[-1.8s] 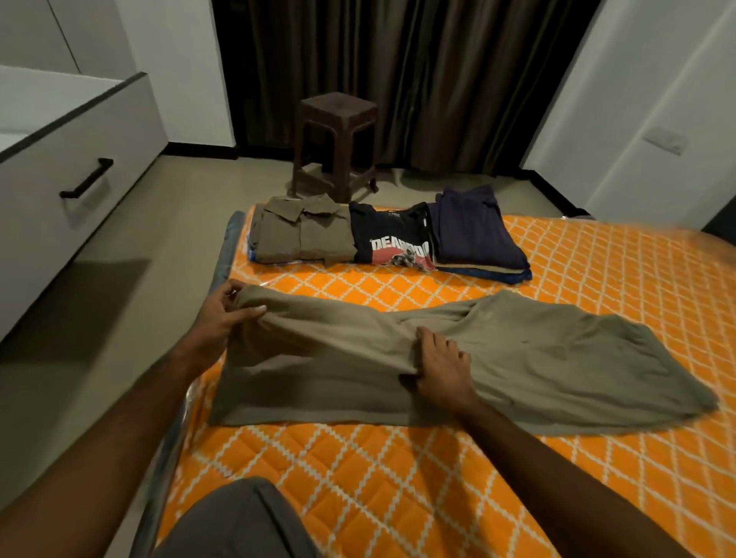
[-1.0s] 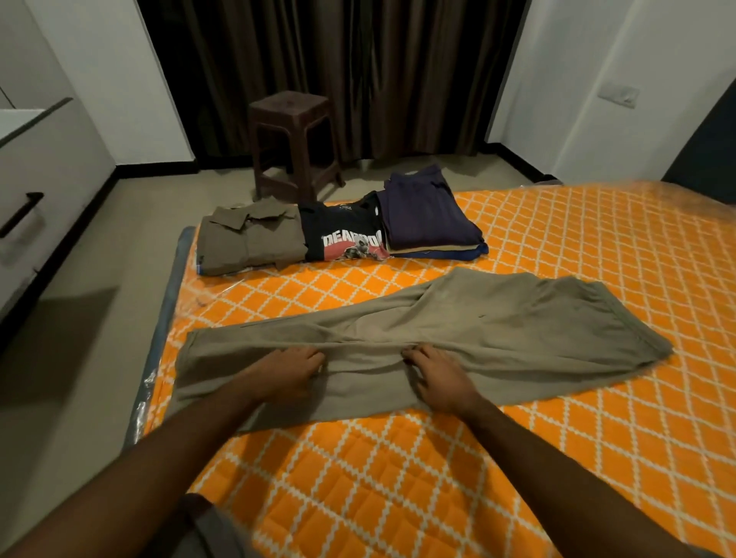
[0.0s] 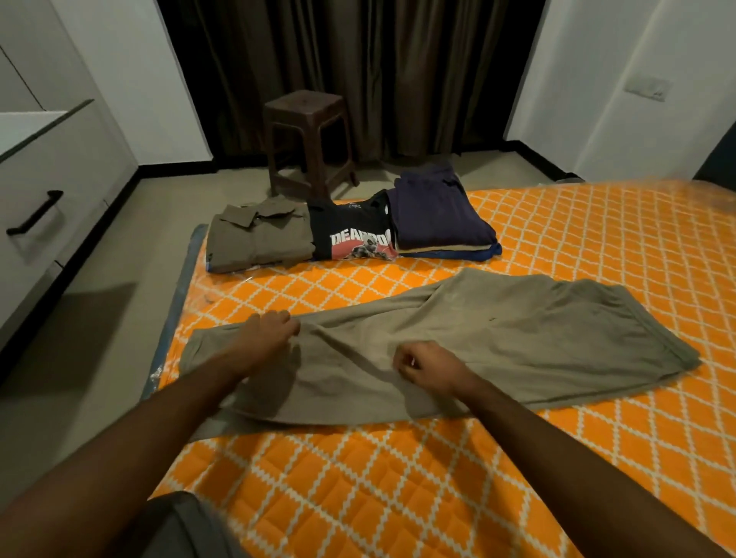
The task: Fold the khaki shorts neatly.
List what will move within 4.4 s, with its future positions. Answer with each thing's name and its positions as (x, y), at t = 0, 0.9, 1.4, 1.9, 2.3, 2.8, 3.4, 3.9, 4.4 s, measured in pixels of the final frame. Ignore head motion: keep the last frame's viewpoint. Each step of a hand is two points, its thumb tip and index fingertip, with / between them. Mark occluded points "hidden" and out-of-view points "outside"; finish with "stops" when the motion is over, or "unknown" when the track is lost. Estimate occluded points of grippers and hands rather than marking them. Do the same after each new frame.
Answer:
khaki trousers: (443, 349) (409, 354) (407, 352) (400, 357) (427, 348) (504, 337) (506, 341) (432, 357) (441, 368)
left hand: (288, 342)/(295, 333) (209, 322)/(204, 336) (194, 354)/(178, 359) (213, 369)/(192, 376) (233, 319)/(237, 311) (353, 324)/(346, 303) (376, 344)/(358, 331) (329, 304)/(321, 283) (427, 322)/(438, 310)
right hand: (406, 368)/(397, 365) (379, 309)/(372, 308) (301, 372)/(310, 346) (212, 425)/(220, 389) (221, 317)/(212, 340) (422, 312)/(410, 296) (423, 362)/(431, 333) (330, 350)/(335, 341) (439, 322)/(436, 311)

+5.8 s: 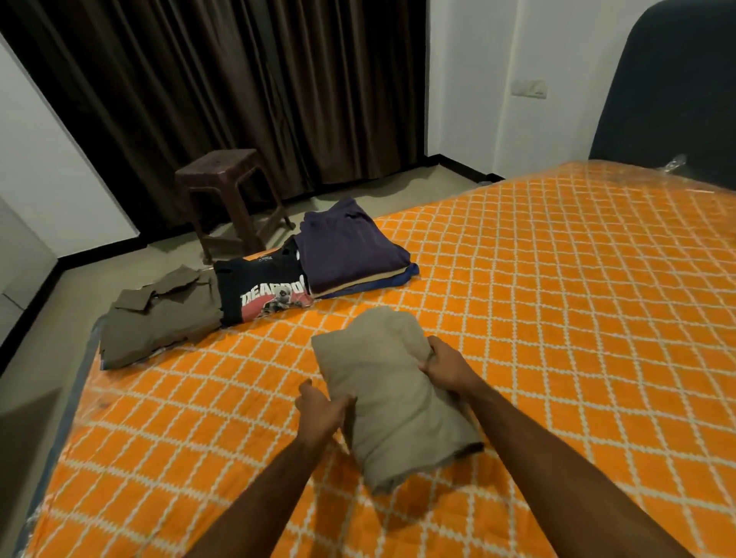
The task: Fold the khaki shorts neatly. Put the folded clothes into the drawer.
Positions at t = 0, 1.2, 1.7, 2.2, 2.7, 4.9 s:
khaki trousers: (393, 397) (349, 439) (343, 289) (345, 245) (351, 270) hidden
stack of folded purple and blue trousers: (351, 249) (351, 249) (351, 249) (351, 249) (338, 231) hidden
left hand: (361, 395)/(315, 384) (307, 442)/(258, 445) (310, 287)/(296, 274) (325, 223)/(292, 245) (332, 247)/(314, 269) unknown
right hand: (412, 365)/(417, 348) (403, 404)/(410, 412) (379, 278)/(382, 257) (361, 229)/(383, 236) (371, 263)/(397, 274) unknown

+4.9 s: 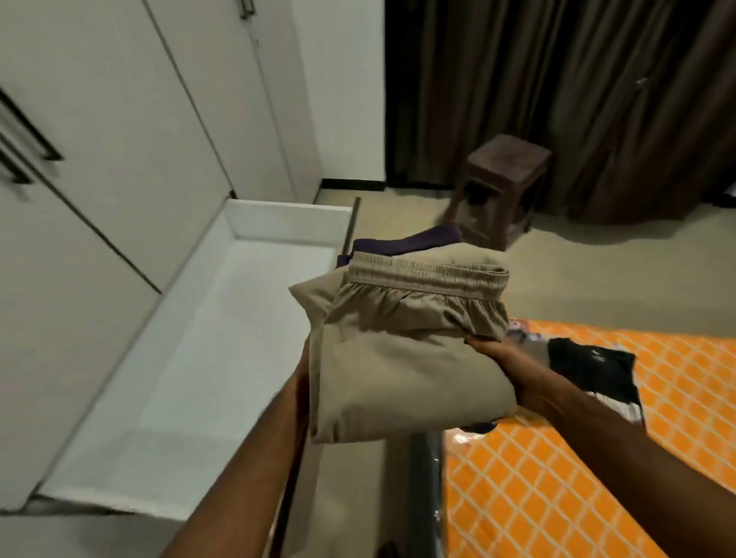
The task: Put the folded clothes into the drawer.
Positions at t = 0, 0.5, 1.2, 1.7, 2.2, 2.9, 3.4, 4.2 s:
khaki trousers: hidden hidden (178, 416) (215, 424) (242, 430) (244, 421) (251, 427) (252, 394)
stack of folded purple and blue trousers: hidden hidden (91, 357) (151, 401) (186, 419) (193, 407) (197, 414) (199, 408)

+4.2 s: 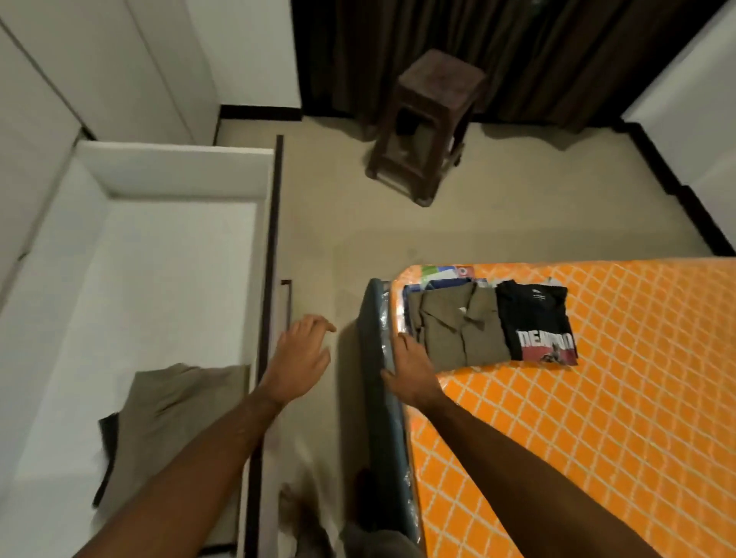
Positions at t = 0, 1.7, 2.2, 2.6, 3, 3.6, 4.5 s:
folded stack with olive collared shirt: (458, 324) (466, 307) (346, 201) (191, 219) (158, 278) (208, 311) (206, 311)
left hand: (326, 350)/(332, 331) (431, 300)/(440, 316) unknown
right hand: (382, 374)/(393, 341) (483, 303)/(496, 304) (399, 168)/(376, 172) (217, 160)/(219, 171) (182, 246)/(190, 241) (214, 307)/(230, 261) (381, 272)/(389, 254)

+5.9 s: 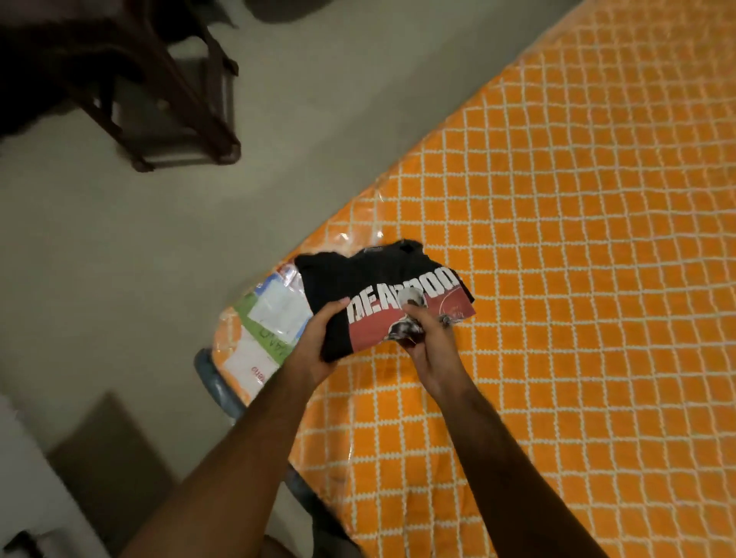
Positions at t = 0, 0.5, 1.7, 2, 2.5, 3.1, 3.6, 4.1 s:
folded black Deadpool T-shirt stack: (385, 295) (27, 370) outside outside outside outside outside hidden
left hand: (355, 306)/(364, 310) outside outside outside outside outside outside outside
right hand: (401, 311)/(402, 302) (141, 297)/(126, 317) outside outside outside outside outside outside

